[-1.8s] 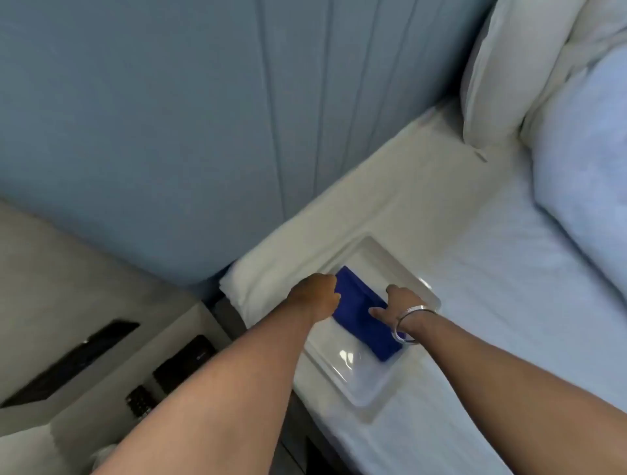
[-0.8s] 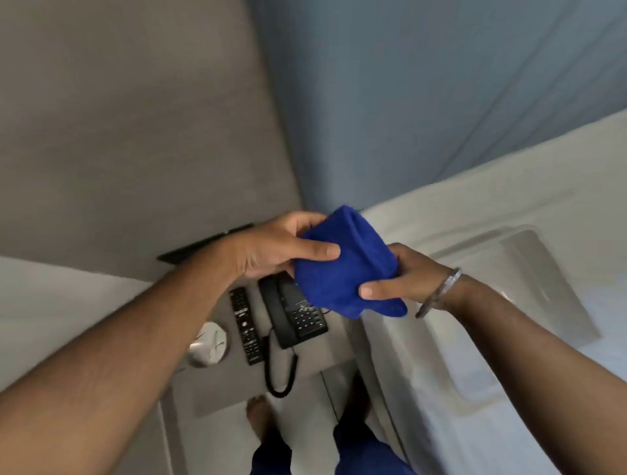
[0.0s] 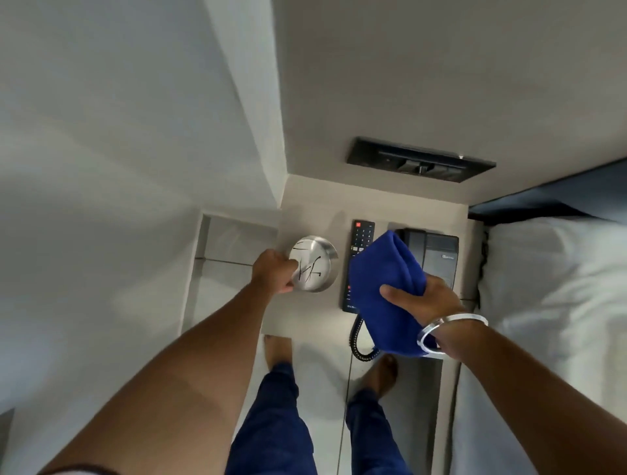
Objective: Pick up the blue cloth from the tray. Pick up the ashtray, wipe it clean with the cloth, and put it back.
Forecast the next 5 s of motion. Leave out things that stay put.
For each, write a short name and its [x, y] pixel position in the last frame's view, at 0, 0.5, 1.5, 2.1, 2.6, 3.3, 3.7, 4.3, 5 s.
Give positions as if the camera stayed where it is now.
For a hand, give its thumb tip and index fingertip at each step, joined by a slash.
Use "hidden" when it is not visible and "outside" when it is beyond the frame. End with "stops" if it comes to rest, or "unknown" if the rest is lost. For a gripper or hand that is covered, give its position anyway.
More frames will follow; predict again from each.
round steel ashtray: [313, 263] [323, 170] hidden hidden hidden hidden hidden hidden hidden

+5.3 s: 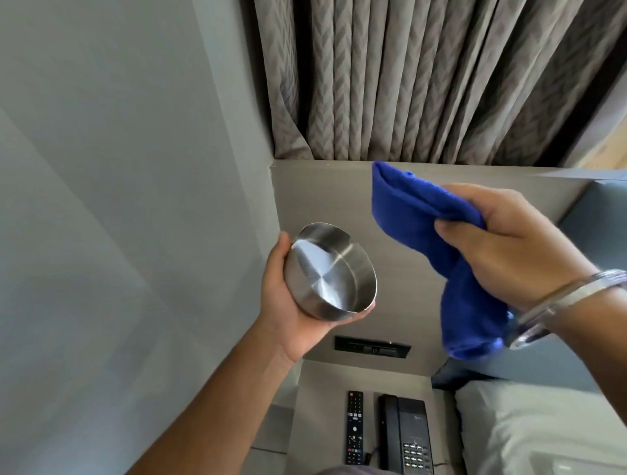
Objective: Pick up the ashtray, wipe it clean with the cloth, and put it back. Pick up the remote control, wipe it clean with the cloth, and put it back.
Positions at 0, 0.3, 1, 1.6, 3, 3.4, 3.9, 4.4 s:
blue cloth: [446, 250] [349, 276] [414, 313] [401, 440] [408, 384] [238, 294] [102, 359] [153, 287]
round steel ashtray: [331, 272] [338, 273] [327, 317] [326, 405] [311, 418] stops
black remote control: [355, 428] [355, 428] [355, 428] [355, 428] [341, 361] [244, 334] [91, 335] [105, 310]
left hand: [295, 235]/[343, 238] [317, 234]/[360, 242] [303, 318]/[319, 323] [303, 410]/[309, 418] [325, 309]/[346, 321] [187, 259]/[239, 259] outside/[63, 254] outside/[90, 219]
right hand: [436, 227]/[409, 217] [372, 292]/[350, 284] [417, 302]/[406, 283] [407, 437]/[396, 420] [411, 371]/[398, 354] [245, 295]/[213, 265] [163, 374]/[90, 368] [135, 273]/[88, 262]

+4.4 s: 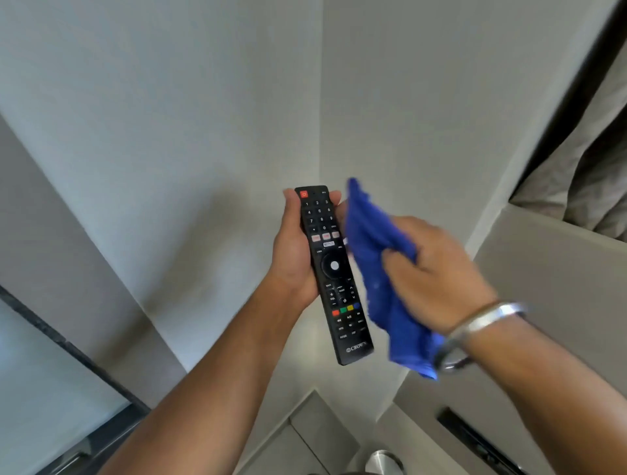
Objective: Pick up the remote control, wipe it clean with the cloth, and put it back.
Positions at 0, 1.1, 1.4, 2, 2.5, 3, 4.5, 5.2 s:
blue cloth: [387, 279] [355, 250] [391, 312] [379, 298] [452, 308] [463, 306] [444, 360] outside
black remote control: [335, 274] [328, 219] [337, 247] [355, 232] [379, 247] [386, 278] [390, 292] outside
left hand: [295, 186]/[347, 198] [284, 146]/[343, 158] [284, 165]/[337, 174] [305, 155]/[357, 165] [336, 159]/[391, 169] [357, 185]/[417, 197] [349, 210]/[394, 226] [442, 447]/[436, 472]
right hand: [380, 260]/[351, 234] [364, 285]/[344, 224] [427, 318]/[382, 283] [426, 354]/[376, 297] [467, 292]/[419, 257] [479, 265]/[428, 238] [445, 401]/[414, 365] outside

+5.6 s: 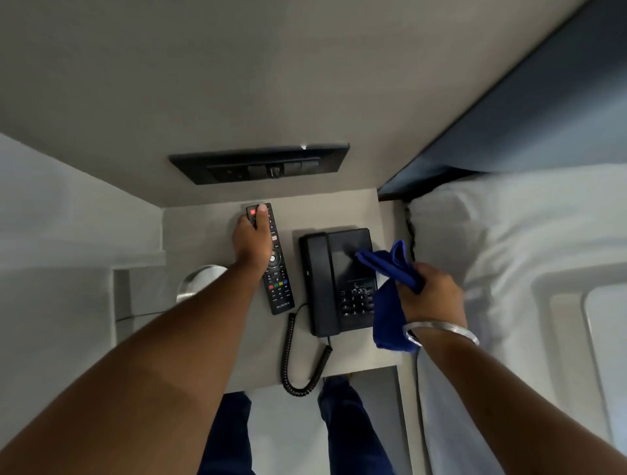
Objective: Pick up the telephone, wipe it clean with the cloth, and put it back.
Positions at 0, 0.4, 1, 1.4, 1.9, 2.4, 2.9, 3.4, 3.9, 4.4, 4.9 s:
blue cloth: [394, 294] [375, 256] [353, 256] [359, 303] [386, 298] [357, 289] [395, 309] [372, 293] [360, 303] [364, 328] [361, 334]
left hand: [260, 208]/[264, 229] [268, 218]/[260, 229] [334, 224]/[328, 224] [337, 224]/[324, 217] [335, 225]/[329, 241] [343, 230]/[332, 238] [345, 231]/[332, 217] [345, 233]/[334, 219] [345, 231]/[332, 220] [346, 231]/[336, 218] [345, 230]/[330, 232]
right hand: [407, 283]/[401, 269] [368, 258]/[382, 238] [330, 272]/[342, 231] [361, 347]/[354, 309] [386, 309]/[389, 287] [359, 316]/[348, 300] [403, 300]/[399, 287] [378, 316]/[370, 301] [353, 320]/[347, 308] [358, 341]/[359, 324] [357, 349]/[349, 333]

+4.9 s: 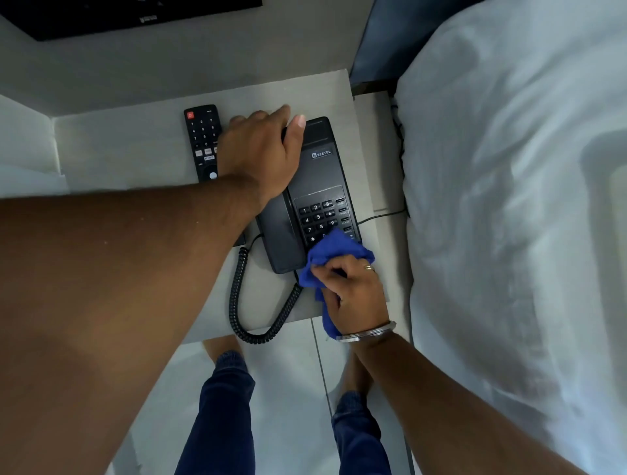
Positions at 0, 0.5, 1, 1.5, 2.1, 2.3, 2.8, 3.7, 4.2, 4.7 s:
blue cloth: [333, 266] [336, 273] [369, 236] [370, 303] [267, 149] [263, 146] [278, 214] [300, 299] [403, 252] outside
left hand: [294, 115]/[281, 129] [295, 115]/[283, 131] [300, 119]/[285, 147] [300, 112]/[284, 145] [256, 129]/[263, 124] [252, 125]/[268, 119] [271, 149]/[280, 136] [269, 145]/[269, 146] [399, 161]/[381, 180] [594, 52]/[542, 77]
right hand: [329, 286]/[316, 266] [325, 271]/[332, 256] [375, 207]/[381, 194] [368, 276]/[371, 268] [265, 164]/[258, 143] [262, 184]/[255, 158] [284, 254]/[271, 232] [312, 340]/[293, 317] [423, 194]/[408, 197] outside

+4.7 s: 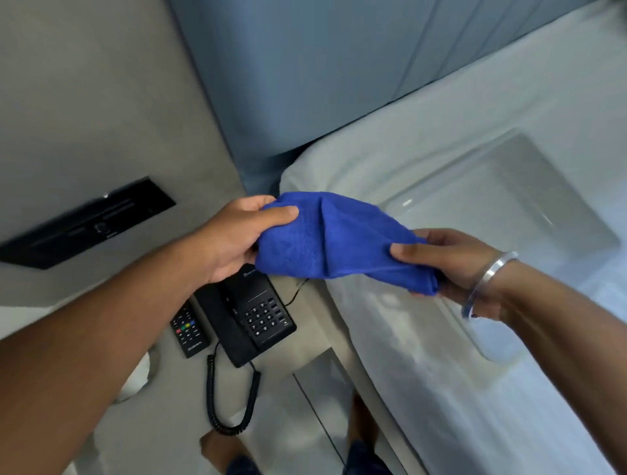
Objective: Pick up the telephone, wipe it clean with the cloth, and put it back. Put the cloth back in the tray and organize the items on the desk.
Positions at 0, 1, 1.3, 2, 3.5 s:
blue cloth: [338, 240] [504, 253] [489, 232] hidden hidden
round steel ashtray: [135, 375] [135, 375] [135, 375] [135, 375] [117, 356]
black remote control: [187, 327] [187, 327] [187, 327] [175, 300] [181, 323]
black corded telephone: [245, 309] [245, 309] [245, 309] [238, 305] [227, 287]
left hand: [302, 210]/[302, 214] [476, 252]/[471, 248] unknown
right hand: [405, 248]/[392, 253] [517, 239]/[528, 232] [502, 259]/[507, 235] [205, 342]/[252, 280] [178, 352]/[167, 312]

